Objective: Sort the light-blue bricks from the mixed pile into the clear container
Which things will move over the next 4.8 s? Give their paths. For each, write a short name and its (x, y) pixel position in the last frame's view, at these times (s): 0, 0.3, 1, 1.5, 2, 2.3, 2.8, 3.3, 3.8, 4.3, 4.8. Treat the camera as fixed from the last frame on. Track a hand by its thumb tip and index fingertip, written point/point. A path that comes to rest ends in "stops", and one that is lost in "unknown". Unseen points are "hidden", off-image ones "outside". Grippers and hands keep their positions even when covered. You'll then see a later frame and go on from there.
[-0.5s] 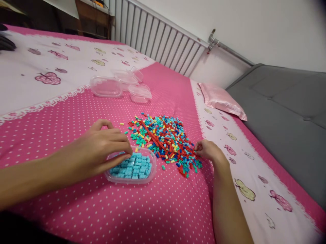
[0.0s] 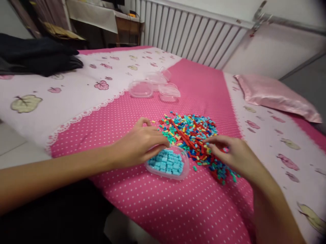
small light-blue brick: (207, 144) (175, 154) (155, 160) hidden hidden hidden hidden hidden hidden hidden hidden
small light-blue brick: hidden hidden hidden hidden hidden hidden hidden hidden (200, 132) (185, 146) (177, 165)
left hand: (164, 146)/(167, 149) (172, 155)/(173, 155) (152, 159)/(153, 163) (150, 152)/(149, 161) (162, 149)/(151, 159) (163, 153)/(153, 158) (156, 147)/(147, 157) (161, 146)/(170, 140) (168, 147)/(169, 141) (170, 150)/(172, 150) (167, 154)/(170, 152)
right hand: (209, 147)/(203, 145) (175, 158)/(178, 149) (176, 158)/(173, 155) (182, 156)/(175, 155) (181, 156)/(174, 156) (182, 156)/(175, 156) (185, 153)/(178, 152) (223, 129)/(218, 125) (201, 137)/(196, 127) (191, 146)/(188, 131) (181, 166)/(178, 172)

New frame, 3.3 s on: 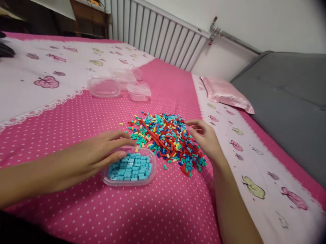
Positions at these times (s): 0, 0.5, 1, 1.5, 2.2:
small light-blue brick: hidden (170, 133) (150, 151) (143, 173) hidden
left hand: (124, 155)/(136, 146) (129, 156)/(135, 148) (132, 159)/(138, 157) (129, 163)/(136, 160) (130, 161)/(138, 158)
right hand: (186, 128)/(183, 125) (171, 138)/(165, 129) (156, 150)/(150, 135) (147, 173)/(143, 180) (156, 160)/(149, 163)

